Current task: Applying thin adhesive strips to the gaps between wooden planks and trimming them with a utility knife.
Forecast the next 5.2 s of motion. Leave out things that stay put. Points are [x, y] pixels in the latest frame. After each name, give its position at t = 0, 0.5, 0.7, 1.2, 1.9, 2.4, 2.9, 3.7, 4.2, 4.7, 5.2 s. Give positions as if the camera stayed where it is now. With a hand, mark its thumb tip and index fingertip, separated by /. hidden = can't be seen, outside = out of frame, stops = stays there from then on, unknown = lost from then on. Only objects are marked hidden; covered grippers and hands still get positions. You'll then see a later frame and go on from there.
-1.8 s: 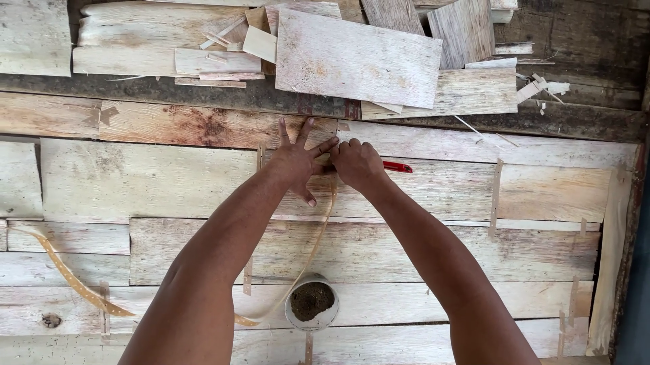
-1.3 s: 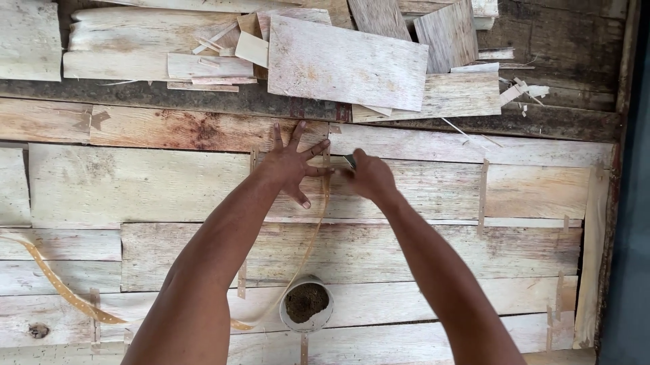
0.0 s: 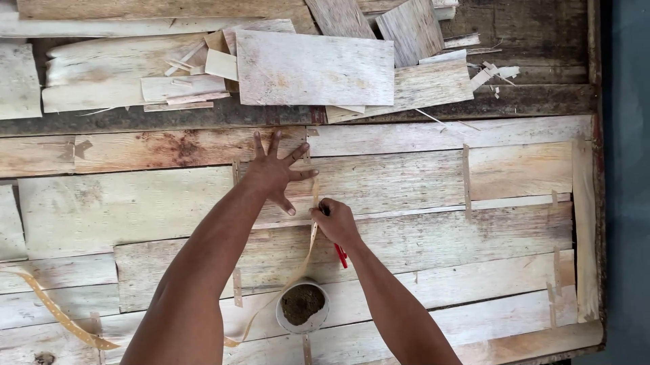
red utility knife: [339, 251] [339, 249] [340, 249] [339, 250] [337, 247] [339, 250] [335, 300] outside outside outside outside
long tan adhesive tape strip: [310, 248] [310, 249] [313, 247] [321, 241] [320, 243] [326, 239] [319, 297] outside outside outside outside
white plastic cup with brown sponge: [303, 306] [303, 306] [303, 306] [303, 306] [303, 306] [303, 306] [303, 306] [303, 306] [303, 306] [269, 334] [202, 360]
left hand: [293, 217]/[312, 171] [302, 210]/[308, 155] [307, 211]/[308, 154] [311, 203]/[309, 154] [313, 196]/[307, 160] [320, 194]/[310, 155] [321, 236]/[310, 234] [295, 344]/[300, 338] [286, 344]/[277, 319] outside/[244, 344] outside/[170, 358]
right hand: [314, 210]/[320, 218] [314, 209]/[317, 216] [311, 209]/[316, 216] [312, 210]/[317, 215] [315, 205]/[321, 212] [316, 204]/[322, 210] [308, 247]/[310, 249] [299, 359]/[305, 354] [308, 352]/[314, 345] [284, 361]/[291, 364] outside

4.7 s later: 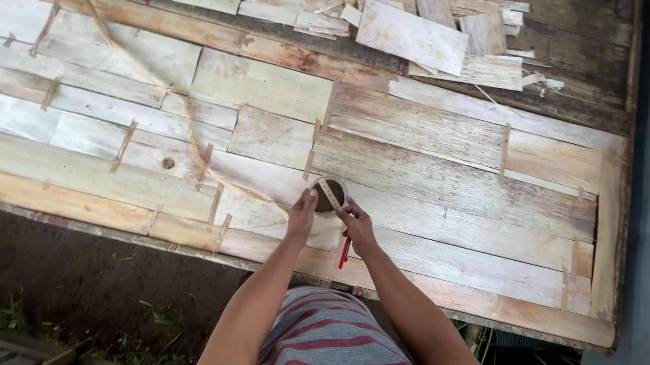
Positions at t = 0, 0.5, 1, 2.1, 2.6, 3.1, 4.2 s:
red utility knife: [345, 249] [283, 245] [186, 221] [157, 212] [167, 226] [192, 194] [195, 193]
long tan adhesive tape strip: [278, 207] [197, 204] [131, 172] [171, 153] [182, 149] [233, 144] [234, 145]
white plastic cup with brown sponge: [328, 196] [278, 189] [191, 170] [159, 157] stops
left hand: [316, 189]/[310, 191] [256, 180]/[261, 177] [161, 161]/[173, 161] [168, 142]/[174, 146] [182, 112]/[186, 118] [218, 116]/[232, 106] [225, 125]/[239, 108]
right hand: [337, 209]/[340, 216] [276, 203]/[280, 213] [185, 179]/[191, 189] [164, 167]/[173, 173] [176, 184]/[178, 189] [218, 166]/[215, 169] [224, 167]/[224, 169]

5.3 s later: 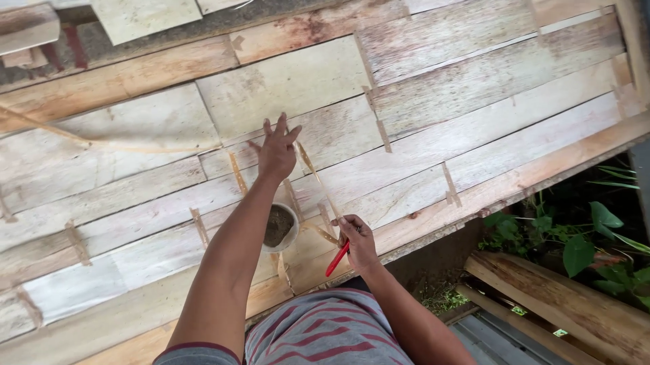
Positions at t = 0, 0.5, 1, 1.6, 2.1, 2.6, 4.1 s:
red utility knife: [339, 255] [328, 278] [329, 278] [334, 278] [357, 293] [377, 295] [329, 238]
long tan adhesive tape strip: [319, 182] [280, 221] [283, 225] [293, 235] [309, 243] [341, 233] [302, 156]
left hand: [290, 148]/[301, 129] [239, 189]/[223, 167] [249, 200]/[245, 188] [301, 261]/[287, 225] [300, 260]/[285, 222] [305, 249]/[306, 229] [284, 115]/[280, 115]
right hand: [341, 218]/[337, 221] [306, 239]/[305, 244] [300, 242]/[303, 244] [298, 236]/[302, 241] [330, 257]/[331, 263] [378, 252]/[375, 257] [316, 196]/[314, 204]

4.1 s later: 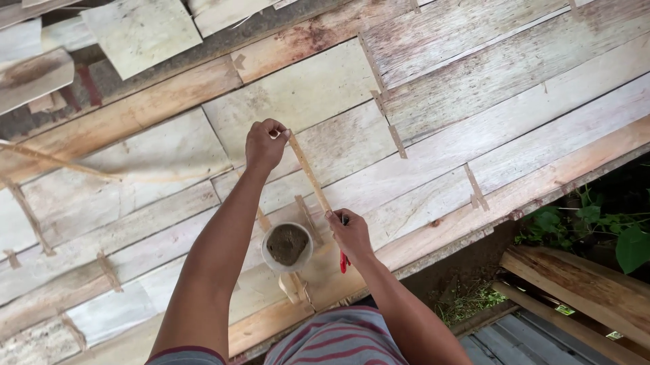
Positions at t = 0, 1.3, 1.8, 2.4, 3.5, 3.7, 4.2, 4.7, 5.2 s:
red utility knife: [343, 258] [340, 243] [342, 244] [343, 245] [341, 246] [343, 249] [348, 253] [364, 262] [349, 218]
long tan adhesive tape strip: [310, 174] [309, 168] [308, 166] [309, 168] [319, 192] [322, 198] [325, 203] [333, 214] [333, 214]
left hand: [289, 133]/[285, 133] [290, 131]/[284, 131] [279, 129]/[285, 128] [291, 125]/[283, 129] [323, 172]/[298, 130] [324, 186]/[298, 131] [326, 193]/[298, 133] stops
right hand: [327, 215]/[326, 222] [325, 204]/[324, 211] [325, 205]/[325, 212] [325, 207]/[325, 215] [325, 206]/[325, 219] [327, 206]/[326, 220] [328, 213]/[330, 223] [367, 211]/[368, 226] [344, 214]/[351, 206]

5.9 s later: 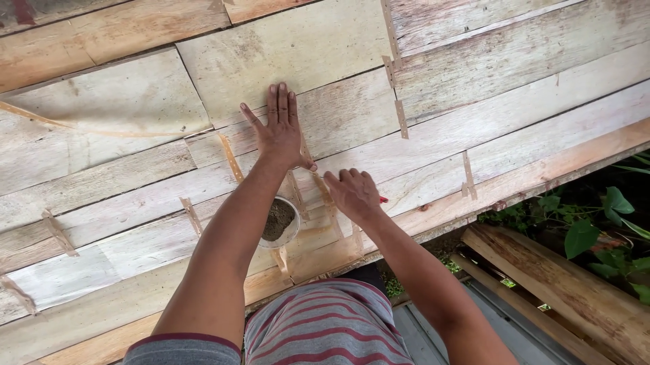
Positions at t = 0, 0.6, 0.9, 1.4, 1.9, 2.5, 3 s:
red utility knife: [380, 199] [349, 194] [345, 180] [330, 167] [330, 170] [329, 168] [336, 170]
long tan adhesive tape strip: [324, 193] [328, 187] [318, 216] stops
left hand: [313, 168]/[290, 95] [313, 170]/[292, 96] [312, 170]/[291, 96] [313, 169]/[293, 98] [317, 154]/[293, 96] [312, 112]/[289, 77] [342, 117]/[315, 77]
right hand: [335, 190]/[337, 191] [331, 179]/[337, 180] [334, 182]/[344, 178] [312, 175]/[331, 173] [312, 176]/[331, 173] [310, 175]/[329, 172] [315, 170]/[337, 174]

